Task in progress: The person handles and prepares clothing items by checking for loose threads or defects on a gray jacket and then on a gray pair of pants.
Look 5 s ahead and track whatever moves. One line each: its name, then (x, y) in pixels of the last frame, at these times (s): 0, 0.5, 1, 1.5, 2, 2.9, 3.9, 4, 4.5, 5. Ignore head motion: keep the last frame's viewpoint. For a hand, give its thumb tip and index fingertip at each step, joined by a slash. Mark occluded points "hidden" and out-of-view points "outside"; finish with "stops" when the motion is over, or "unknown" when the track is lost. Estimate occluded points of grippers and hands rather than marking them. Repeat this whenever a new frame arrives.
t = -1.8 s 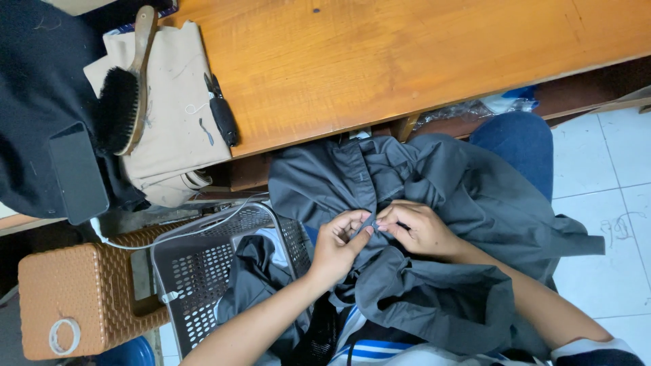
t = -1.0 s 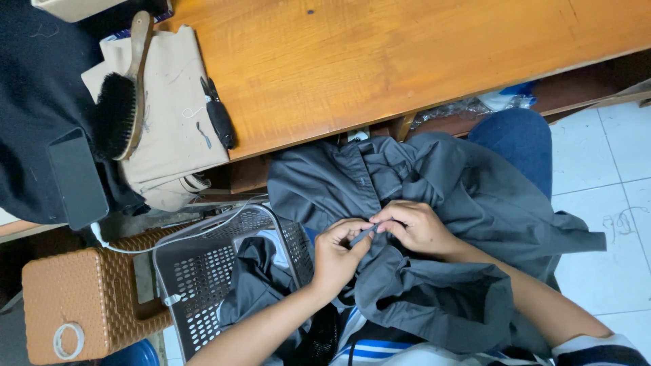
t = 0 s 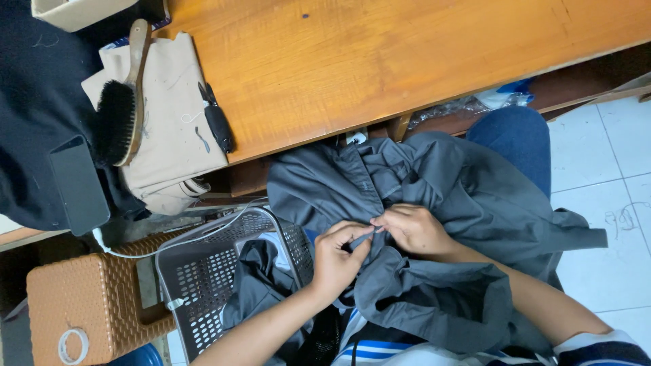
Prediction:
left hand: (370, 235)/(375, 228) (376, 241)/(379, 237) (380, 237)/(373, 246) (386, 242)/(379, 251) (383, 246)/(379, 230) (379, 251)/(379, 249) (324, 230)/(313, 217) (325, 221)/(312, 210) (242, 198)/(249, 194) (306, 213)/(314, 205)
right hand: (379, 224)/(374, 226) (384, 222)/(378, 223) (390, 223)/(383, 225) (383, 222)/(396, 230) (382, 239)/(382, 229) (385, 241)/(387, 238) (382, 236)/(396, 237) (381, 234)/(397, 238) (383, 234)/(397, 236) (384, 231)/(393, 233)

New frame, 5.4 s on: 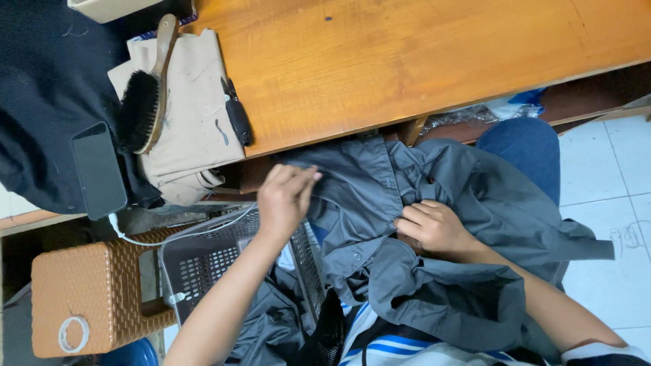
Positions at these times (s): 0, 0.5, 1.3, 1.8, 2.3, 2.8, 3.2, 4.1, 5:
gray jacket: (436, 234) (436, 234) (436, 233) (432, 238) (434, 234) (433, 233) (433, 235) (421, 232) (420, 234)
left hand: (317, 175)/(317, 174) (348, 193)/(348, 189) (258, 211)/(257, 217) (327, 202)/(322, 206) (394, 231)/(396, 222) (391, 270)/(386, 257) (387, 274)/(375, 257) (317, 289)/(315, 276) (335, 282)/(324, 274)
right hand: (397, 225)/(407, 230) (393, 227)/(403, 229) (389, 228)/(403, 230) (390, 228)/(405, 237) (399, 226)/(409, 234) (443, 197)/(450, 205) (427, 220)/(445, 212) (484, 188)/(479, 185) (395, 235)/(387, 220)

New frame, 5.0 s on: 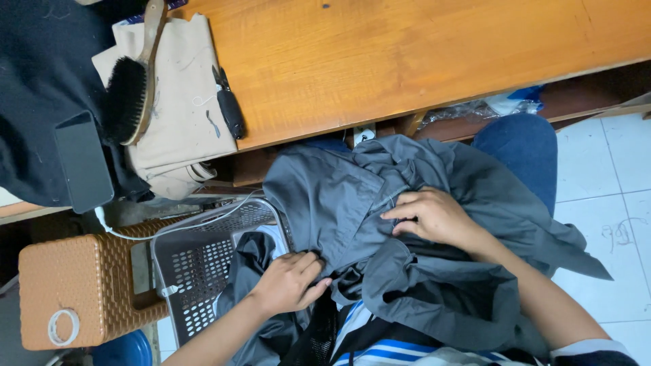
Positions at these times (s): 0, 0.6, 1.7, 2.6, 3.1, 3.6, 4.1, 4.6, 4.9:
left hand: (330, 281)/(319, 272) (329, 274)/(319, 267) (358, 235)/(347, 224) (354, 233)/(344, 227) (354, 233)/(346, 228) (354, 233)/(347, 229) (354, 235)/(347, 231) (354, 235)/(347, 230) (343, 229)/(342, 230)
right hand: (391, 233)/(383, 217) (462, 161)/(466, 145) (384, 201)/(381, 200) (395, 195)/(388, 196) (489, 142)/(467, 157) (375, 183)/(375, 172) (410, 158)/(412, 154) (390, 155)/(390, 158) (546, 121)/(553, 94)

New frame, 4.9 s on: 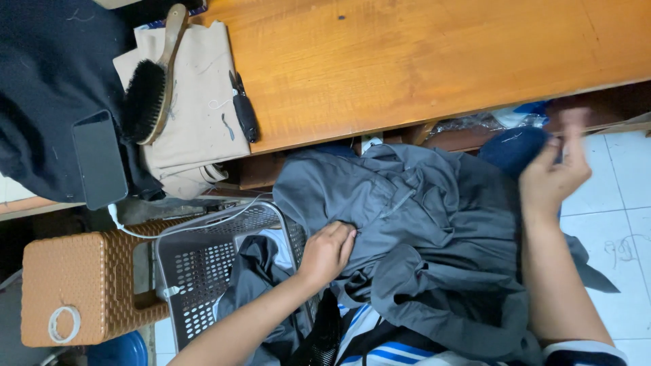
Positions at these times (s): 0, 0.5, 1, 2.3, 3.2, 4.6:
left hand: (354, 235)/(352, 236) (343, 230)/(348, 228) (346, 229)/(347, 219) (360, 239)/(359, 230) (360, 235)/(355, 228) (367, 245)/(358, 248)
right hand: (559, 136)/(567, 110) (365, 237)/(361, 234) (358, 239)/(361, 231) (364, 240)/(357, 219) (366, 236)/(359, 214) (378, 226)/(376, 231)

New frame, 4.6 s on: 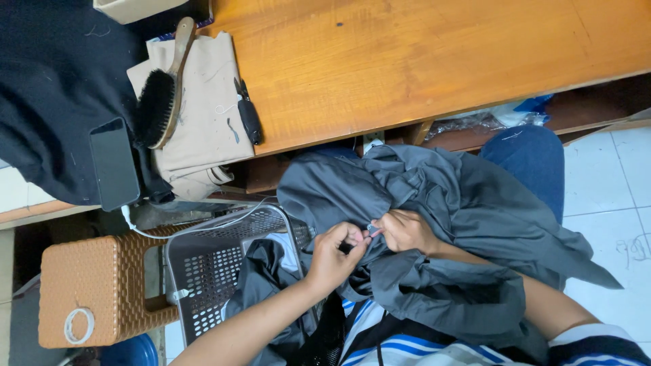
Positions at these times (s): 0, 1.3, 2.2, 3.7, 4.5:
gray jacket: (428, 236) (428, 237) (415, 227) (419, 231) (411, 226)
left hand: (368, 239)/(359, 242) (362, 240)/(366, 230) (349, 268)/(353, 268) (364, 199)/(336, 155) (359, 193)/(328, 156)
right hand: (379, 222)/(378, 227) (372, 232)/(376, 226) (333, 165)/(323, 159) (359, 180)/(358, 165) (364, 142)/(365, 151)

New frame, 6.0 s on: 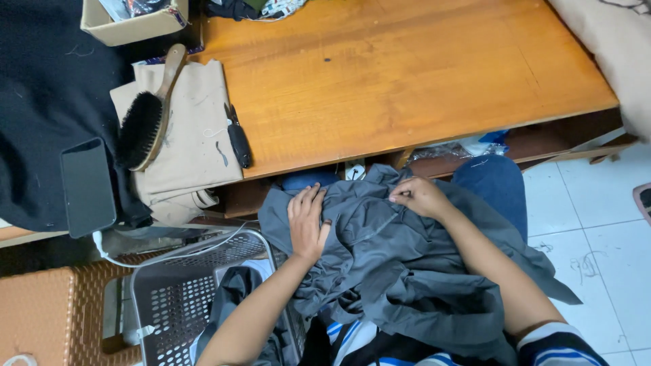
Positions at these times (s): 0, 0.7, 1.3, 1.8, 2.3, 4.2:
gray jacket: (399, 256) (396, 257) (534, 232) (473, 225) (538, 260) outside
left hand: (330, 214)/(326, 190) (326, 209)/(326, 191) (320, 138)/(309, 163) (491, 233)/(483, 186) (449, 327)/(419, 300) (580, 172)/outside
right hand: (392, 200)/(390, 199) (548, 237)/(459, 214) outside (562, 280)/(602, 249) outside unknown

